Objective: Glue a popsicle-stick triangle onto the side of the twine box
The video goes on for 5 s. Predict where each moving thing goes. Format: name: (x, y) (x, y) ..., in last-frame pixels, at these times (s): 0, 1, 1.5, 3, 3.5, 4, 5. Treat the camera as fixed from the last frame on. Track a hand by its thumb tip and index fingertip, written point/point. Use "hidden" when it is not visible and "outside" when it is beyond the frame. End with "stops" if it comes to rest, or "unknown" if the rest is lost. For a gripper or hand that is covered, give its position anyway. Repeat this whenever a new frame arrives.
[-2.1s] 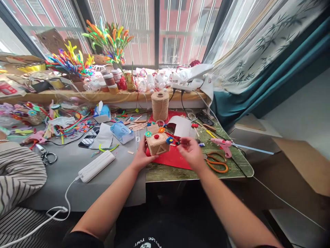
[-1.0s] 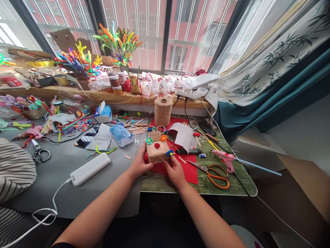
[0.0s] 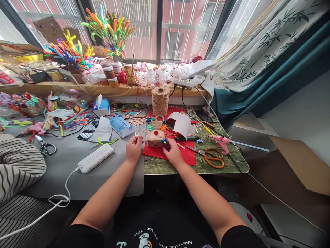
twine-wrapped box with flowers: (156, 137) (153, 135) hidden (142, 127) (140, 127) (144, 129) (151, 134)
left hand: (142, 137)/(143, 139) (155, 146)/(140, 130) unknown
right hand: (163, 148)/(164, 138) (164, 148)/(160, 141) (162, 149)/(160, 142) (222, 130)/(213, 136) (170, 136)/(168, 134) (172, 142)/(174, 144) (171, 154)/(168, 155)

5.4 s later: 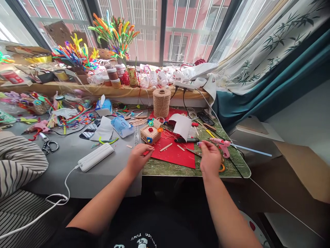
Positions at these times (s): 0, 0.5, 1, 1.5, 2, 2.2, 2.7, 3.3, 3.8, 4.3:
twine-wrapped box with flowers: (150, 134) (150, 134) (150, 132) (149, 126) (153, 127) (157, 130) (158, 130) (156, 126) (163, 129) (160, 130)
left hand: (154, 152)/(153, 152) (138, 141)/(131, 130) (149, 137)/(135, 123) (151, 133)/(136, 120) (150, 134)/(139, 122) (155, 142)/(144, 125) (156, 143)/(146, 126) (157, 136)/(143, 119) (155, 139)/(156, 126) (153, 139)/(152, 121)
right hand: (203, 143)/(204, 143) (181, 154)/(180, 151) (167, 162)/(168, 150) (172, 165)/(172, 154) (172, 165)/(171, 155) (172, 166)/(171, 155) (173, 165)/(171, 157) (157, 142)/(170, 128) (160, 138)/(170, 127) (157, 143)/(171, 129)

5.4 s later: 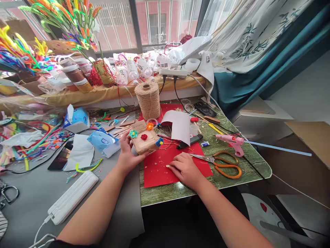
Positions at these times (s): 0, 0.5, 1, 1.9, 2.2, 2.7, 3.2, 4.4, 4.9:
wooden popsicle stick: (170, 166) (176, 160) (180, 159) (180, 156) (178, 153) (178, 155) (179, 159) (215, 147) (173, 161)
left hand: (148, 153)/(131, 131) (150, 153)/(132, 133) (140, 153)/(129, 134) (149, 153)/(134, 133) (151, 154)/(137, 133) (127, 139)/(127, 134) (127, 132)/(127, 133) (128, 136)/(127, 134) (143, 134)/(140, 129)
right hand: (171, 166)/(170, 167) (177, 162)/(174, 160) (179, 161)/(177, 159) (180, 161)/(175, 154) (179, 160)/(174, 152) (179, 160)/(175, 154) (178, 161)/(175, 163) (210, 151)/(211, 146) (183, 157)/(180, 152)

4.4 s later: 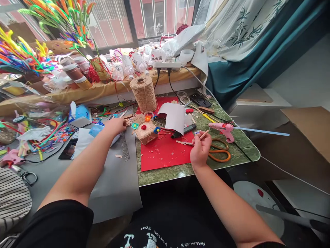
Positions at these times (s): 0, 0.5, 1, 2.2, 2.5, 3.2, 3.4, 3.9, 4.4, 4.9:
wooden popsicle stick: (204, 134) (167, 149) (173, 148) hidden hidden hidden hidden hidden hidden hidden
wooden popsicle stick: (128, 118) hidden hidden (167, 153) (168, 154) (167, 154) (168, 150) (167, 144) stops
left hand: (127, 128)/(125, 127) (135, 123)/(133, 119) (168, 147)/(167, 148) (168, 146)/(170, 149) (169, 149)/(169, 151) (168, 149)/(169, 149) (168, 148)/(168, 146) (167, 145)/(168, 143) (167, 146)/(167, 143) (166, 146)/(165, 141)
right hand: (198, 137)/(200, 133) (174, 144)/(172, 140) (178, 142)/(178, 143) (170, 144)/(171, 142) (169, 147)/(170, 144) (175, 142)/(176, 140) (175, 142)/(176, 140) (169, 145)/(171, 146) (168, 147)/(170, 148) (166, 149)/(167, 147)

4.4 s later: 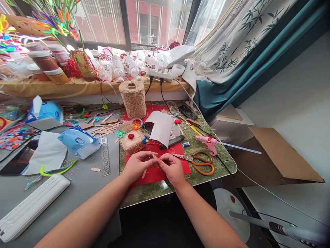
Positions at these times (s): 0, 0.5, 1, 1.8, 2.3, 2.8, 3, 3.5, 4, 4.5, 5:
wooden popsicle stick: (156, 158) (154, 158) (154, 158) (153, 157) (154, 158) (154, 159) (154, 162) (154, 162) (155, 160) (158, 168) (158, 155)
left hand: (157, 160)/(157, 156) (156, 160)/(155, 154) (155, 161)/(155, 154) (154, 159)/(153, 154) (154, 160)/(152, 155) (152, 159)/(151, 154) (152, 159)/(150, 152) (152, 160)/(150, 154) (154, 161)/(151, 156) (158, 172)/(154, 177) (152, 158)/(148, 168)
right hand: (158, 161)/(159, 161) (156, 164)/(157, 161) (157, 166)/(155, 161) (156, 164)/(156, 157) (157, 163)/(156, 161) (159, 161)/(156, 166) (157, 164)/(153, 167) (157, 165)/(154, 168) (157, 163)/(155, 167) (160, 172)/(161, 177) (184, 156)/(182, 152)

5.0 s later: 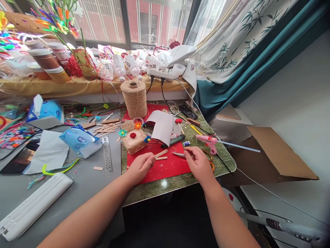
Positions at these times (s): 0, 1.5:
wooden popsicle stick: (160, 154) (154, 150)
orange-handled scissors: (199, 158) (169, 176)
left hand: (154, 157)/(151, 167) (148, 155)/(148, 166)
right hand: (186, 154)/(184, 151) (163, 193)/(166, 176)

